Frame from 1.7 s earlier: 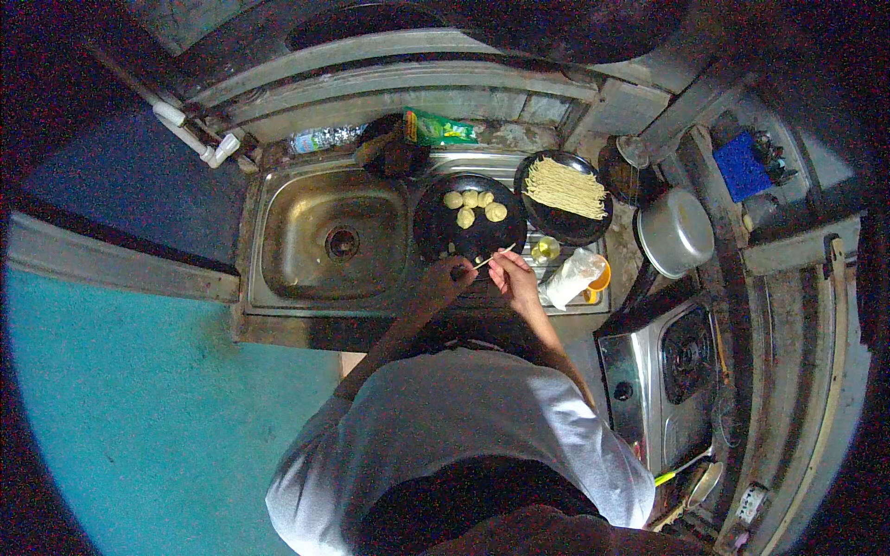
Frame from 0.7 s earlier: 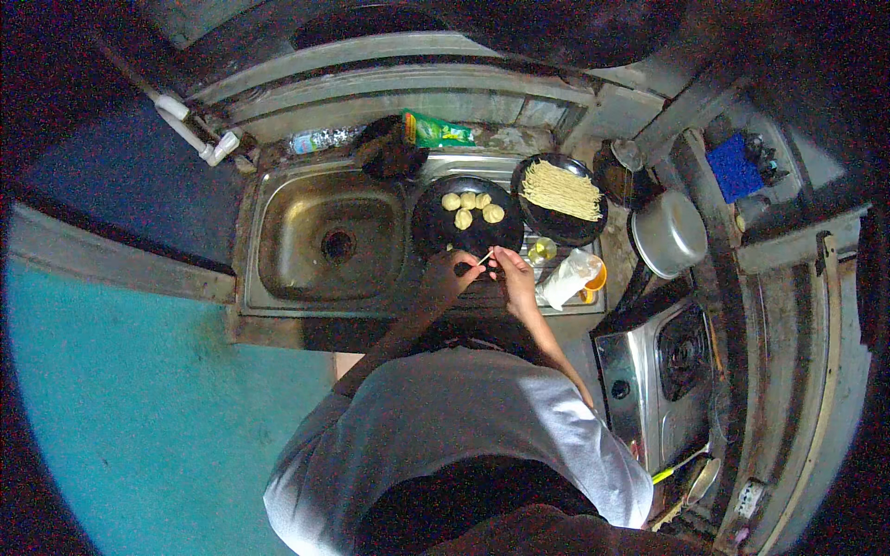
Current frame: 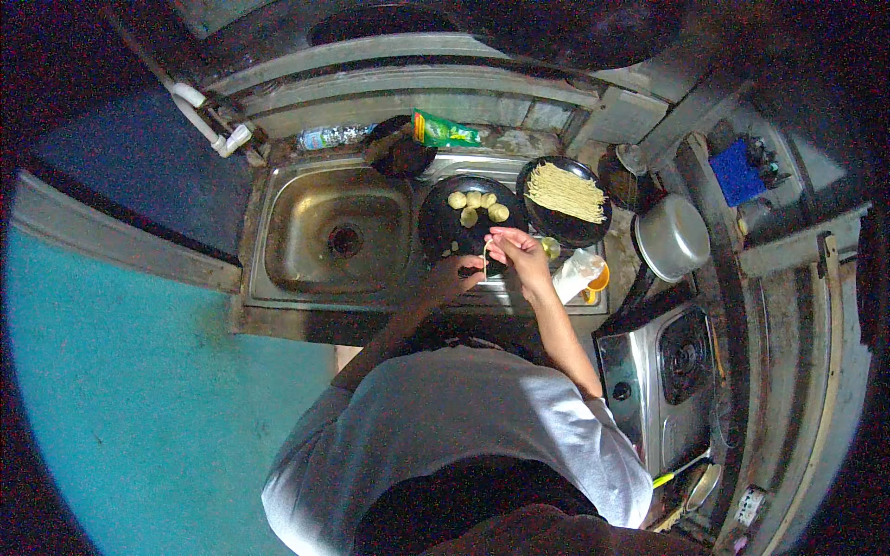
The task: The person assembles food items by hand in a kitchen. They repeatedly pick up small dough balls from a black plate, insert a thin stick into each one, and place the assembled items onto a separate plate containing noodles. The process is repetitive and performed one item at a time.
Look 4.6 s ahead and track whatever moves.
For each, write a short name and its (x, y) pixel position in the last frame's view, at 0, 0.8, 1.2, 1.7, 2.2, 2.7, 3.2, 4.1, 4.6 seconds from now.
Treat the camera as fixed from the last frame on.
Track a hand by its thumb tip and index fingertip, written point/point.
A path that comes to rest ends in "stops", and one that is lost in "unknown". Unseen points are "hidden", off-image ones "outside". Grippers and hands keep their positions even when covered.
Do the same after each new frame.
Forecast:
thin dough strand: (485, 259) (493, 255) (479, 280) (481, 275) (482, 280) (482, 272) (477, 255) (496, 253) (558, 215)
left hand: (482, 277)/(482, 268) (474, 263)/(487, 265) (477, 283)/(485, 266) (480, 291)/(487, 269) (480, 295)/(485, 266) (481, 291)/(481, 263) (462, 245)/(471, 246) (461, 257)/(471, 256) (467, 277)/(468, 282)
right hand: (499, 237)/(492, 230) (520, 240)/(523, 235) (483, 272)/(480, 275) (487, 267)/(476, 267) (485, 271)/(479, 271) (503, 259)/(480, 281) (480, 278)/(495, 261) (508, 257)/(505, 251) (573, 200)/(566, 195)

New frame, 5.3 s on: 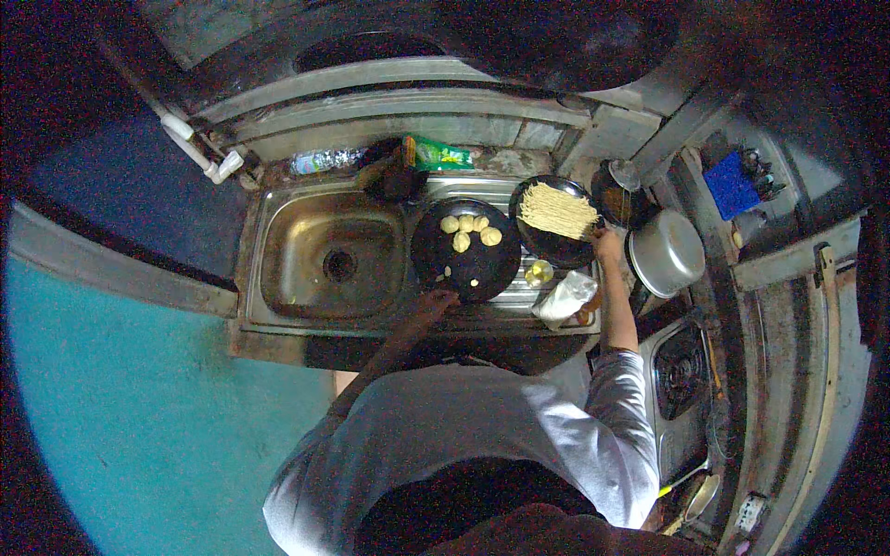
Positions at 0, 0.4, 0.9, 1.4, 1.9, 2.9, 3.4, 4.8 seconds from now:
left hand: (455, 296)/(453, 299) (443, 301)/(443, 302) (411, 271)/(412, 271) (403, 260)/(422, 261) (470, 254)/(481, 242) (454, 277)/(464, 278) (461, 294)/(462, 296) (457, 287)/(459, 290)
right hand: (590, 235)/(595, 233) (579, 229)/(582, 231) (501, 252)/(499, 249) (447, 290)/(441, 276) (507, 217)/(488, 207) (466, 278)/(461, 275) (472, 277)/(467, 275) (464, 282)/(458, 278)

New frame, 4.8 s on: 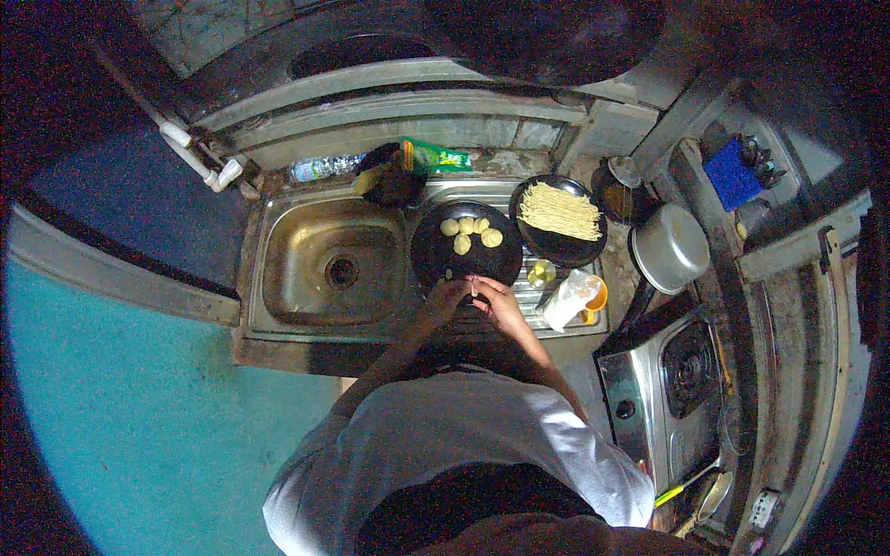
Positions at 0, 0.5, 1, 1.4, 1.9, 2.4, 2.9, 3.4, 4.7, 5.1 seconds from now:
right hand: (477, 283)/(471, 279) (484, 278)/(480, 275) (491, 274)/(484, 273) (476, 284)/(465, 288) (480, 282)/(471, 285) (482, 281)/(476, 286) (470, 291)/(460, 294) (478, 286)/(471, 288) (483, 282)/(481, 281) (488, 282)/(488, 281)

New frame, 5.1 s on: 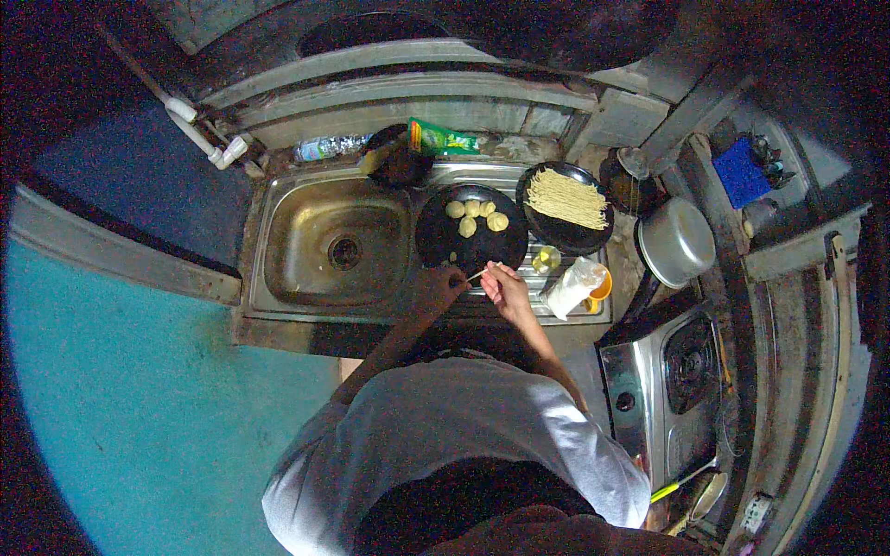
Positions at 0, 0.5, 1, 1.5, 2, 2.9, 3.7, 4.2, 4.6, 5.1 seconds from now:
small dough piece: (478, 275) (472, 277) (488, 268) (478, 274) (479, 274) (484, 270) (521, 265) (563, 213) (565, 200) (552, 184)
right hand: (492, 266)/(492, 265) (483, 270)/(481, 267) (494, 265)/(490, 261) (488, 267)/(486, 265) (498, 265)/(493, 262) (503, 261)/(499, 260) (559, 243)/(558, 239) (591, 193)/(590, 191) (584, 190)/(584, 191) (572, 168)/(571, 166)

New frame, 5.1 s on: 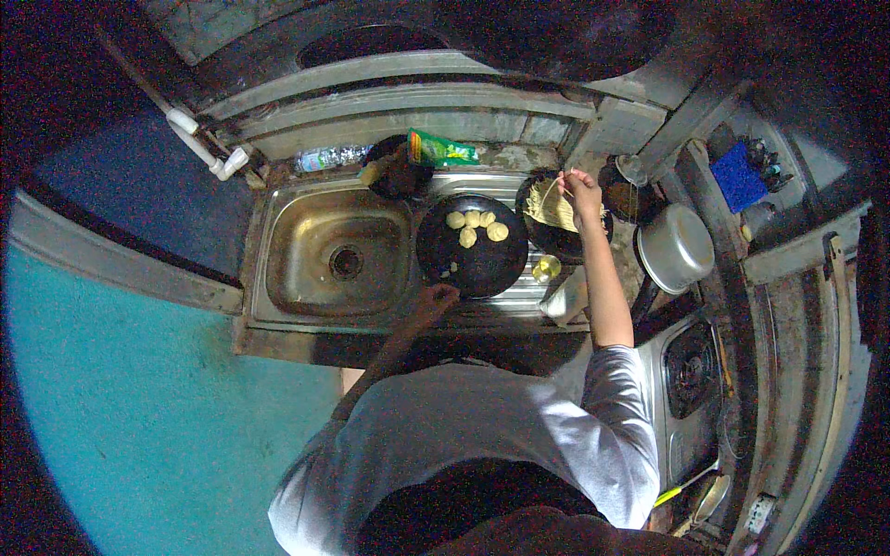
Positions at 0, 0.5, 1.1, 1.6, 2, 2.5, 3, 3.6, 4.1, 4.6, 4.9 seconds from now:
small dough piece: (548, 192) (562, 221) hidden hidden hidden hidden hidden hidden hidden hidden hidden
small dough scraps: (451, 270) (451, 270) (451, 270) (443, 274) hidden hidden hidden hidden (476, 258) stops
left hand: (455, 295)/(455, 293) (452, 300)/(449, 299) (438, 288)/(436, 286) (428, 274)/(423, 267) (445, 271)/(436, 266) (461, 254)/(454, 255) (454, 257)/(451, 247) (481, 266)/(479, 256) (469, 259)/(466, 254) (469, 262)/(467, 249) (471, 261)/(469, 256)
right hand: (568, 175)/(567, 173) (595, 228)/(599, 227) (579, 228)/(580, 224) (461, 275)/(451, 269) (502, 265)/(501, 267) (489, 265)/(488, 261) (480, 256)/(483, 247) (480, 254)/(484, 251) (473, 262)/(481, 254) (475, 264)/(476, 248) (480, 256)/(481, 255)

